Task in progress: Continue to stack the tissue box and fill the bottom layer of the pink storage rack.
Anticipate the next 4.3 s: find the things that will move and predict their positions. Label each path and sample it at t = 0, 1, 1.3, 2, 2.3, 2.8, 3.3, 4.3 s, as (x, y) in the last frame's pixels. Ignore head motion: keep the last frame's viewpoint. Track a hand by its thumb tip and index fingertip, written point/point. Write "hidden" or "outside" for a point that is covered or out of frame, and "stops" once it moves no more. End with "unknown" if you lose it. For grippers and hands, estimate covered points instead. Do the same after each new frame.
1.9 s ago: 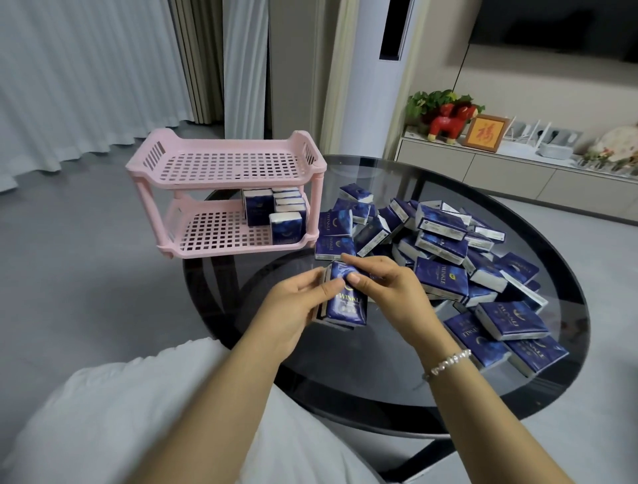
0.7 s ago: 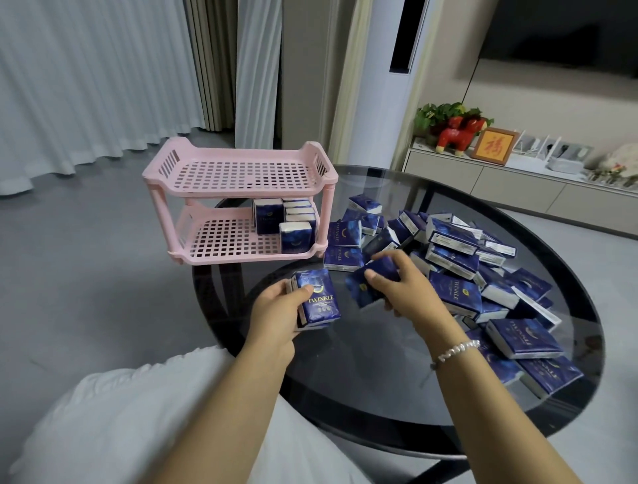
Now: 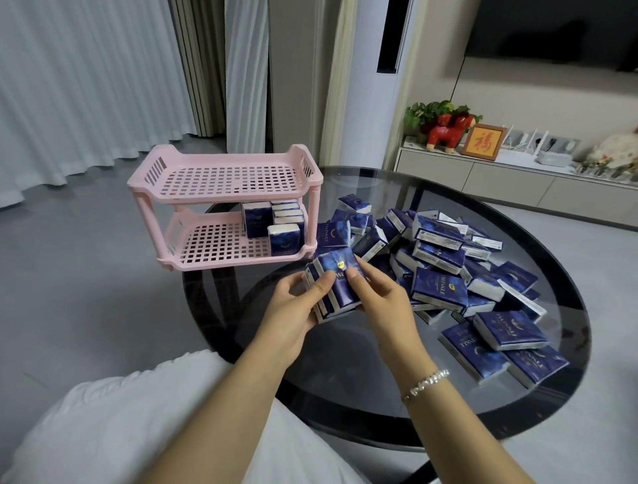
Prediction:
stack of blue tissue packs: (332, 286) (342, 289) (330, 294) (324, 287) (292, 285) (291, 286) (264, 261) (257, 235)
blue tissue pack: (440, 288) (413, 293) (401, 294) (333, 289) hidden hidden hidden hidden
left hand: (334, 274)/(318, 269) (343, 282)/(328, 271) (334, 287)/(319, 270) (333, 296)/(319, 259) (300, 317)/(282, 245) (300, 317)/(258, 245) (272, 283)/(251, 231) (260, 240)/(245, 204)
right hand: (348, 270)/(346, 257) (410, 289)/(430, 283) (402, 272)/(402, 252) (337, 278)/(332, 250) (309, 308)/(301, 244) (305, 312)/(295, 248) (280, 273)/(279, 235) (312, 235)/(308, 228)

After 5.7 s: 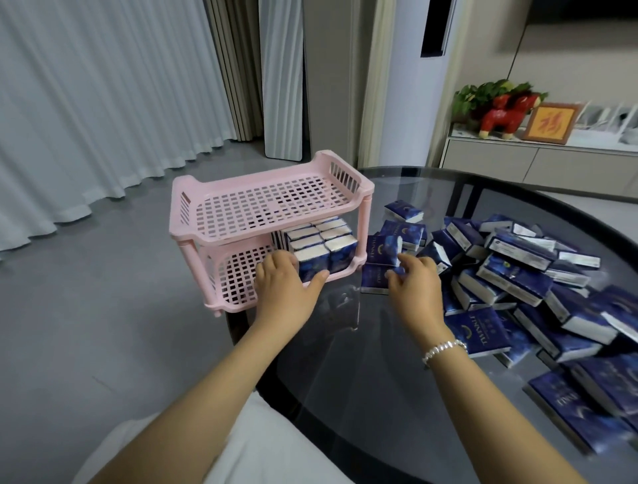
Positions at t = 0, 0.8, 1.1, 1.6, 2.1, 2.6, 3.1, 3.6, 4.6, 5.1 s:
blue tissue pack: (384, 250) (382, 249) (397, 251) (394, 275) (375, 271) hidden hidden hidden hidden hidden
stack of blue tissue packs: hidden hidden hidden (383, 281) (371, 276) (381, 299) (367, 279) (360, 276) (377, 293) (352, 319)
blue tissue pack: hidden hidden hidden hidden hidden hidden (412, 272) (411, 276) (390, 293) hidden
left hand: (321, 268)/(294, 261) (311, 260)/(297, 271) (367, 269)/(356, 281) (374, 270)/(377, 283) (370, 270)/(358, 260) (386, 314)/(380, 274) (378, 276)/(363, 264) (369, 271)/(355, 264) (381, 305)/(374, 276) (352, 340)/(320, 277)
right hand: (392, 269)/(397, 251) (386, 253)/(394, 235) (400, 245)/(401, 232) (395, 274)/(393, 259) (388, 269)/(386, 253) (389, 304)/(372, 261) (413, 254)/(407, 240) (411, 271)/(411, 253) (395, 299)/(387, 279) (366, 343)/(351, 279)

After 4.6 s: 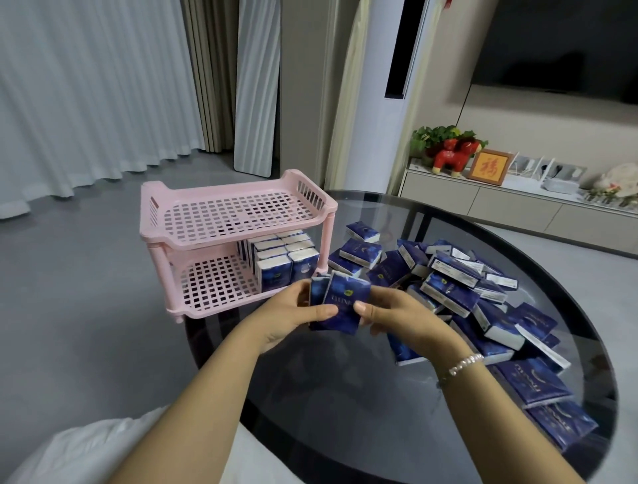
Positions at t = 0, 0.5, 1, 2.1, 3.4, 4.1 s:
stack of blue tissue packs: (334, 302) (310, 326) (293, 306) (226, 254) (233, 255) (233, 255)
left hand: (337, 313)/(333, 287) (309, 346)/(283, 286) (302, 328)/(281, 283) (230, 259)/(219, 247) (250, 269)/(229, 260) (413, 336)/(400, 319)
right hand: (350, 307)/(344, 290) (321, 348)/(312, 289) (309, 323)/(301, 283) (320, 266)/(323, 263) (320, 271)/(332, 264) (426, 351)/(444, 331)

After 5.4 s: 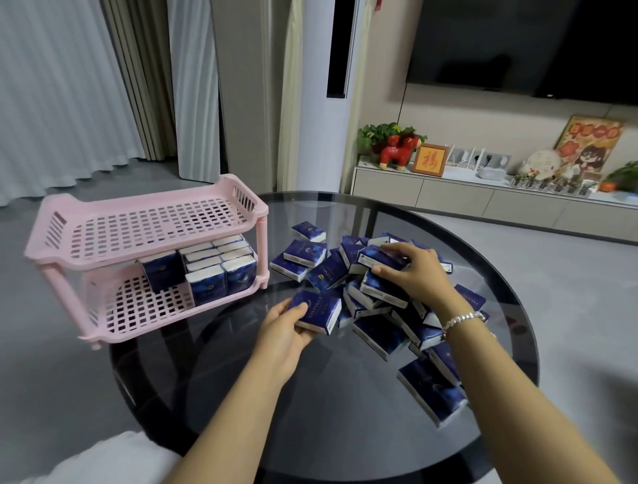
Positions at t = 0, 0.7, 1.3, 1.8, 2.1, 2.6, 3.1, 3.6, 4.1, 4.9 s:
stack of blue tissue packs: (315, 310) (310, 306) (324, 314) (316, 316) (318, 313) (311, 313) (306, 317) (302, 318) (262, 335) (250, 343)
blue tissue pack: (383, 259) (312, 298) hidden hidden hidden hidden hidden hidden hidden hidden
blue tissue pack: (386, 287) (386, 287) (374, 293) (362, 297) (332, 306) hidden hidden hidden hidden hidden
blue tissue pack: hidden hidden hidden hidden (368, 286) (363, 287) (364, 299) (317, 312) hidden hidden
left hand: (307, 308)/(306, 297) (310, 291)/(306, 286) (318, 303)/(308, 297) (314, 305)/(302, 294) (311, 295)/(306, 289) (312, 299)/(298, 296) (310, 302)/(293, 298) (301, 305)/(297, 301) (264, 356)/(254, 294) (263, 373)/(214, 296)
right hand: (374, 266)/(380, 243) (317, 309)/(316, 279) (375, 302)/(383, 273) (366, 286)/(362, 295) (335, 295)/(325, 305) (362, 284)/(366, 264) (352, 303)/(366, 282) (323, 302)/(312, 302) (273, 364)/(259, 297) (265, 363)/(248, 307)

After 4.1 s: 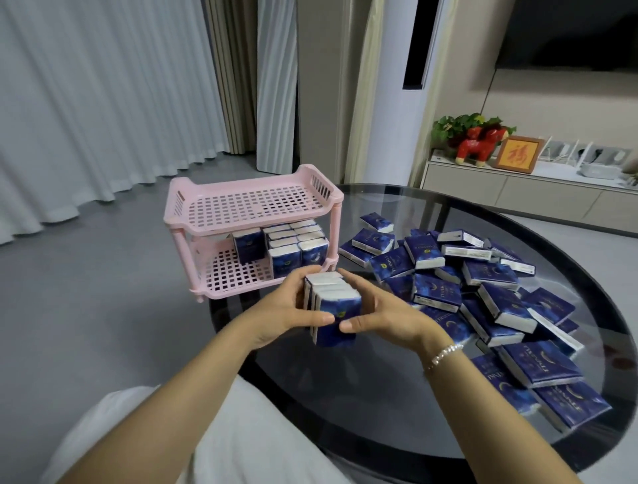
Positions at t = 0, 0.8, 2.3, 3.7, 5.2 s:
stack of blue tissue packs: (332, 307) (320, 313) (254, 259) stops
blue tissue pack: (437, 291) (437, 291) (437, 291) (437, 291) (422, 265)
left hand: (334, 324)/(327, 271) (330, 341)/(292, 270) (264, 261)/(247, 246) (265, 269)/(237, 226) (387, 275)/(371, 264)
right hand: (341, 333)/(330, 275) (332, 333)/(321, 282) (328, 258)/(330, 251) (326, 260)/(330, 250) (409, 262)/(432, 257)

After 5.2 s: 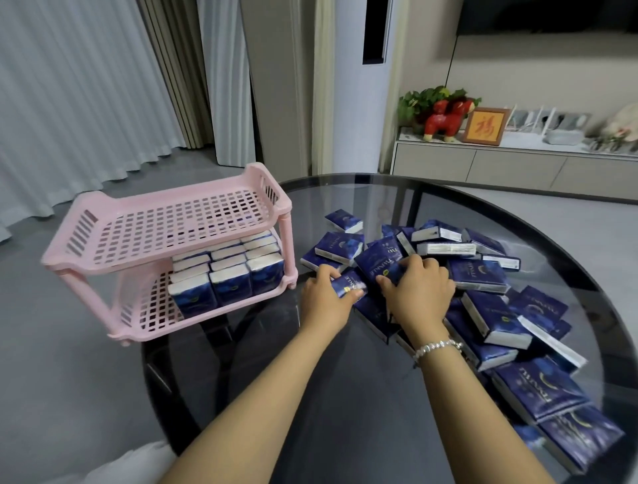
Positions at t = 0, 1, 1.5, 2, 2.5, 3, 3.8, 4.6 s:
stack of blue tissue packs: (348, 285) (330, 315) (304, 301) (307, 302) (312, 314) (304, 300) (301, 301) (270, 350)
blue tissue pack: (397, 273) (335, 305) hidden hidden hidden hidden hidden hidden
blue tissue pack: (339, 247) (339, 247) (334, 246) (340, 245) (325, 285) (304, 288) hidden hidden
blue tissue pack: (321, 260) (321, 260) (321, 260) (321, 260) (321, 260) (322, 259) (341, 263) (285, 326)
left hand: (358, 288)/(339, 276) (325, 281)/(335, 278) (303, 288)/(300, 278) (302, 285)/(298, 273) (298, 277)/(303, 264) (301, 274)/(305, 271) (290, 280)/(295, 274) (268, 311)/(284, 297)
right hand: (381, 271)/(407, 261) (331, 274)/(329, 268) (336, 243)/(339, 241) (334, 241)/(339, 225) (319, 269)/(314, 244) (323, 244)/(323, 246) (341, 253)/(352, 244) (273, 294)/(270, 280)

